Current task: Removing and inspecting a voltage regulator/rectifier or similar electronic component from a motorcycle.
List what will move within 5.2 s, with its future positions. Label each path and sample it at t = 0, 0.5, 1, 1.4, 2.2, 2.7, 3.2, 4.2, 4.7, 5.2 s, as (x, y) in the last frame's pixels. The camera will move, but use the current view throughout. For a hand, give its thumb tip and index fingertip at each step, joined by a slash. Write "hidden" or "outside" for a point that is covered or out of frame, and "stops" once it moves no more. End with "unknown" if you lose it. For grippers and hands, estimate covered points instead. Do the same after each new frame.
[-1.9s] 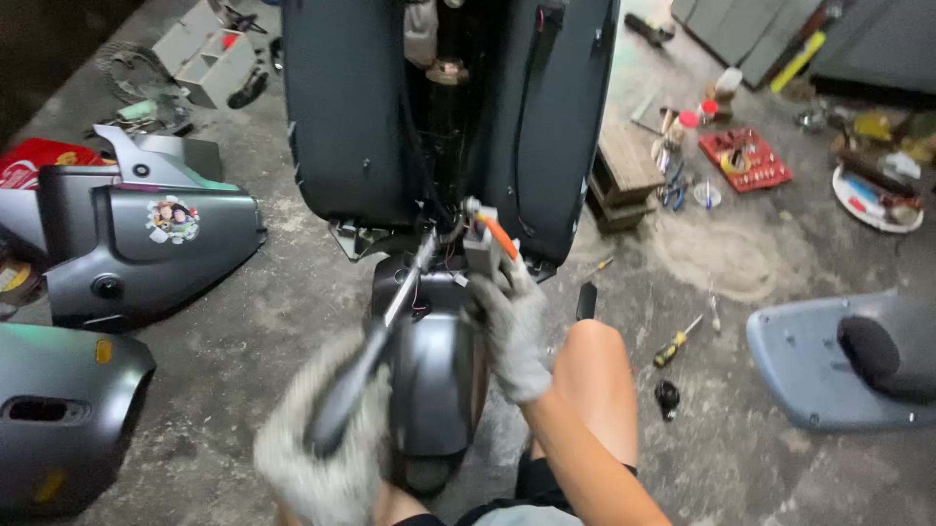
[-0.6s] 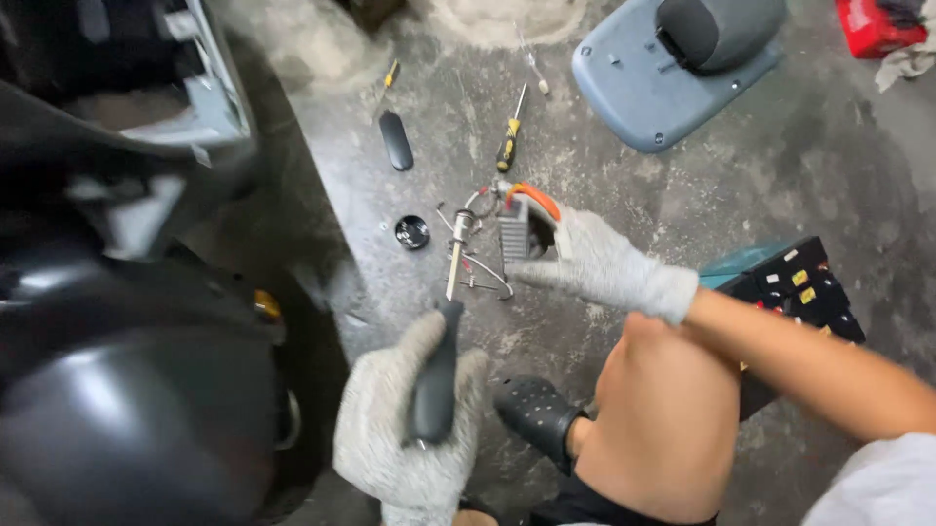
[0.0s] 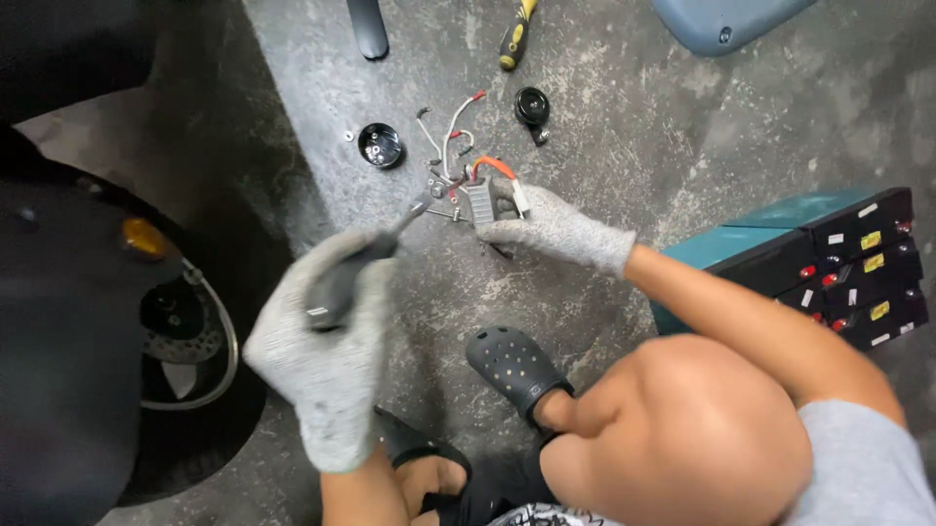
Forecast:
grey finned regulator with orange cable: (484, 203) (511, 231) (523, 257) (520, 265) (526, 281) (531, 251) (544, 243) (596, 5) outside outside
black-handled socket wrench: (366, 263) (394, 289) (408, 275) stops
rusty bent metal bracket: hidden hidden hidden hidden hidden (506, 262) (515, 246) hidden outside outside
left hand: (402, 259)/(365, 236) (398, 261)/(376, 266) (484, 259)/(497, 276) (496, 284)/(495, 285) (509, 315)/(496, 314) (466, 256)/(503, 272) (508, 261)/(511, 249) unknown
right hand: (484, 236)/(470, 210) (515, 262)/(504, 207) (505, 286)/(491, 234) (514, 287)/(495, 235) (535, 295)/(493, 267) (541, 273)/(503, 234) (530, 270)/(535, 228) (576, 7)/outside outside outside

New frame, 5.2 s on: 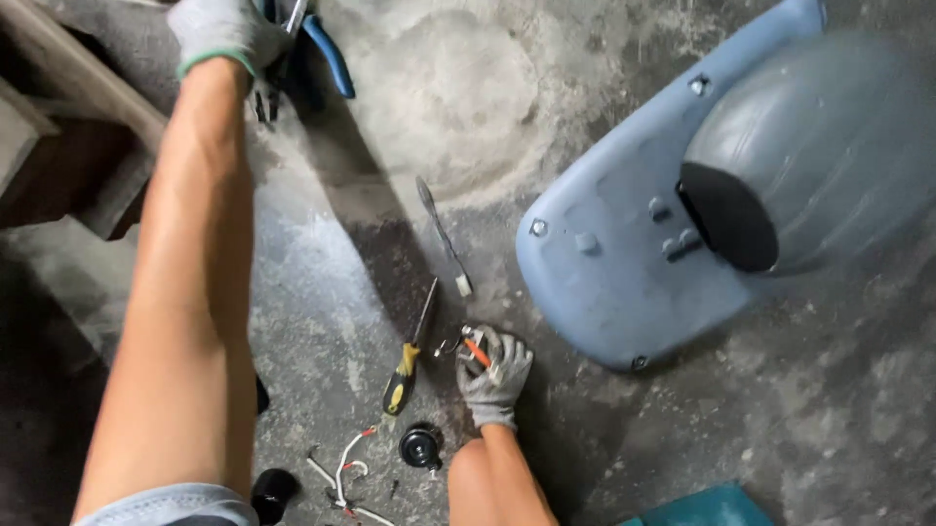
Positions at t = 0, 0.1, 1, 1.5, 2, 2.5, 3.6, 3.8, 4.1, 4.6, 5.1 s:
grey finned regulator with orange cable: (475, 351) (469, 351) outside outside outside outside outside outside outside outside outside
blue-handled pliers: (304, 37) (295, 46) outside outside outside outside outside outside outside outside outside
rusty bent metal bracket: (446, 348) (441, 365) outside outside outside outside outside outside outside outside outside
left hand: (284, 38)/(251, 28) (280, 55)/(250, 44) outside outside outside outside outside outside outside outside outside
right hand: (460, 352)/(482, 327) (455, 352)/(478, 329) (444, 423)/(472, 396) outside outside outside outside outside outside outside outside

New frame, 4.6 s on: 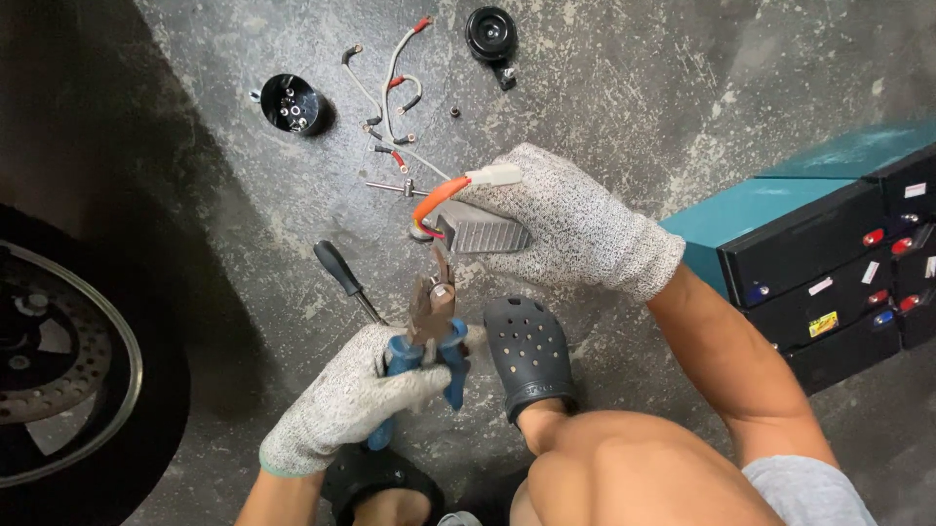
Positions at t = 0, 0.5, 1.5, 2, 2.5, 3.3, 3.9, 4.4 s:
grey finned regulator with orange cable: (484, 231) (496, 234) (474, 203) (465, 210) (459, 204) (457, 195) (458, 204) (459, 208)
blue-handled pliers: (426, 345) (430, 281) (414, 315) (420, 320) (414, 317) (415, 311) (414, 316) (414, 323)
rusty bent metal bracket: (440, 264) (446, 243) (433, 226) (432, 238) (424, 229) (418, 220) (419, 227) (421, 231)
short bolt with washer: (440, 292) (431, 251) (426, 250) (428, 264) (422, 255) (418, 242) (418, 252) (421, 257)
left hand: (445, 378)/(463, 361) (438, 303)/(417, 300) (398, 372)/(396, 360) (393, 375)/(392, 356) (393, 372)/(391, 357) (398, 367)/(396, 345) (396, 372)/(394, 348) (401, 375)/(397, 354)
right hand: (486, 262)/(465, 186) (479, 235)/(490, 181) (456, 225)/(453, 177) (449, 235)/(435, 196) (447, 223)/(433, 187) (440, 218)/(430, 177) (446, 227)/(427, 181) (455, 230)/(433, 181)

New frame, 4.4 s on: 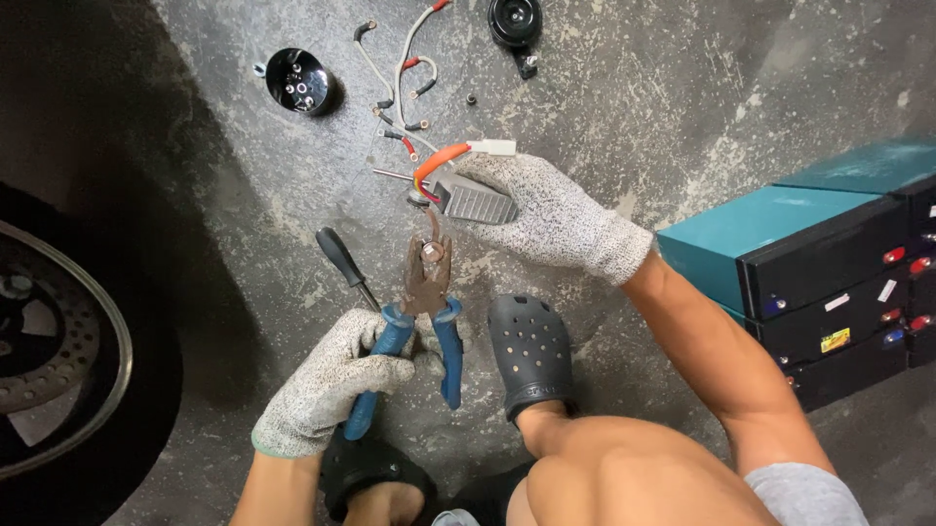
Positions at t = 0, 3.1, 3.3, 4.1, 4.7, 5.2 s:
grey finned regulator with orange cable: (475, 202) (481, 267) (483, 267) (480, 260) (492, 223) (523, 208)
black-handled socket wrench: (348, 269) (348, 269) (348, 269) (348, 269) (348, 269) (335, 243)
blue-handled pliers: (420, 319) hidden hidden (432, 372) (434, 285) (426, 283)
rusty bent metal bracket: (433, 224) (443, 301) (446, 300) (434, 282) (441, 227) (523, 166)
short bolt with washer: (431, 251) (475, 304) (481, 301) (466, 279) (438, 231) (499, 147)
right hand: (470, 225)/(449, 172) (485, 283)/(443, 250) (494, 282)/(449, 248) (476, 287)/(436, 226) (476, 262)/(469, 191) (488, 238)/(491, 188)

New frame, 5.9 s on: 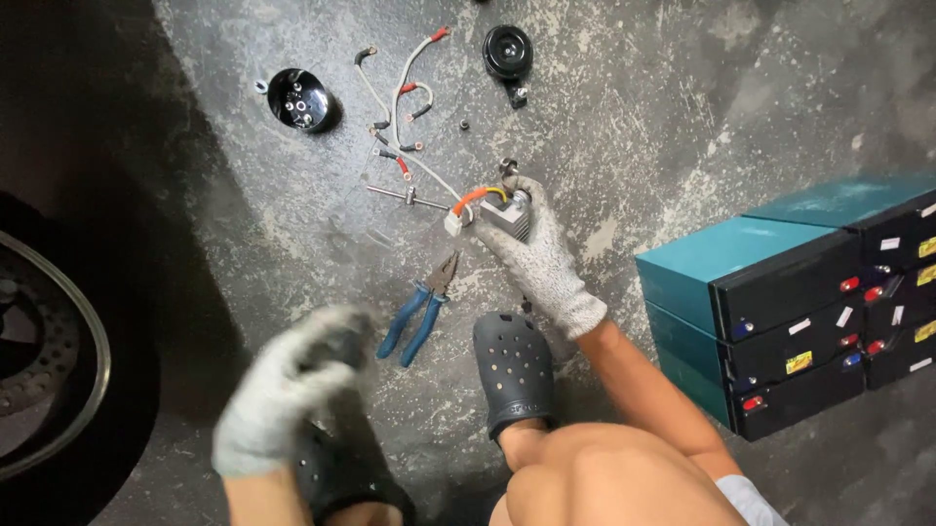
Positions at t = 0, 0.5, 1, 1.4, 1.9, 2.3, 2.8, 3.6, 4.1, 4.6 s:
grey finned regulator with orange cable: (505, 216) (505, 224) (496, 228) (485, 237) (468, 282) (479, 267) (484, 248) (502, 239) stops
black-handled socket wrench: (344, 343) (457, 272) (457, 265) (449, 282) (456, 330) (463, 300) (444, 288) (453, 276) (473, 270) (478, 267)
rusty bent metal bracket: (509, 178) (500, 183) (491, 192) (481, 199) (456, 250) (473, 226) (490, 215) (517, 213) (526, 203) (521, 204)
short bolt with washer: (507, 167) (501, 170) (491, 150) (483, 133) stops
left hand: (345, 351)/(362, 313) (440, 315)/(430, 259) (425, 322)/(433, 260) (450, 315)/(443, 282) (471, 366)/(456, 388) (463, 358)/(472, 353) (439, 323)/(428, 302) (432, 308)/(408, 278) (441, 300)/(416, 275) (443, 298)/(414, 277)
right hand: (480, 230)/(504, 185) (478, 236)/(490, 198) (460, 240)/(480, 217) (461, 249)/(482, 209) (450, 296)/(458, 265) (453, 275)/(463, 246) (461, 258)/(472, 226) (480, 246)/(501, 215) (492, 234)/(497, 208) (485, 238)/(501, 207)

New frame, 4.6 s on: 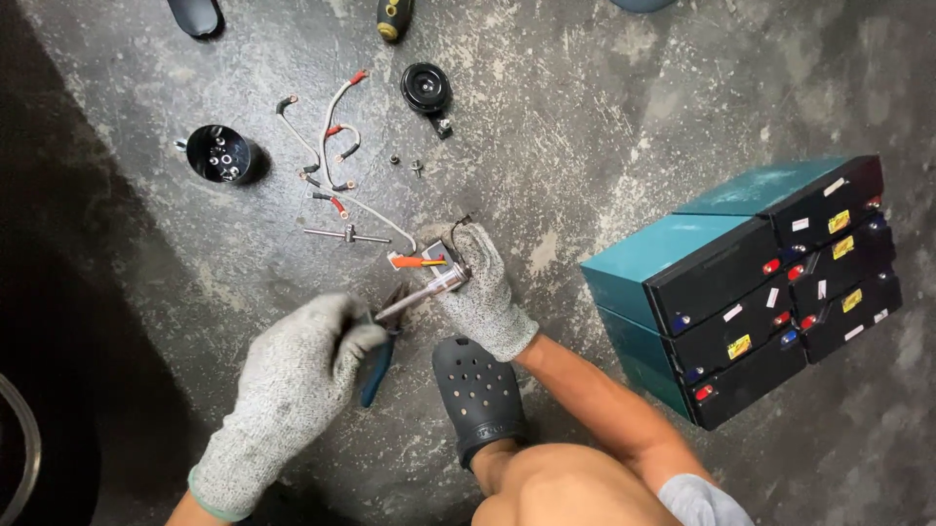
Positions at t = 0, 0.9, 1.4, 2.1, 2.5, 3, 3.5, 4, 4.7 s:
grey finned regulator with orange cable: (442, 263) (448, 260) (448, 261) (448, 264) (451, 261) (451, 266) (434, 276) (427, 269) (468, 236)
black-handled socket wrench: (392, 310) (400, 312) (401, 313) (402, 312) (408, 307) (389, 316) (402, 312) (330, 316) (224, 290)
rusty bent metal bracket: (456, 234) (460, 232) (460, 232) (460, 235) (466, 246) (467, 249) (447, 265) (436, 246) hidden
left hand: (385, 337)/(355, 320) (376, 325)/(371, 342) (385, 326)/(383, 338) (397, 334)/(388, 313) (396, 321)/(396, 315) (405, 322)/(399, 309) (438, 299)/(416, 271) (363, 302)/(357, 312) (252, 291)/(246, 286)
right hand: (426, 271)/(437, 239) (436, 270)/(447, 240) (441, 269)/(446, 238) (440, 280)/(456, 236) (438, 279)/(456, 235) (447, 280)/(457, 240) (450, 281)/(451, 247) (420, 280)/(426, 245) (453, 252)/(477, 218)

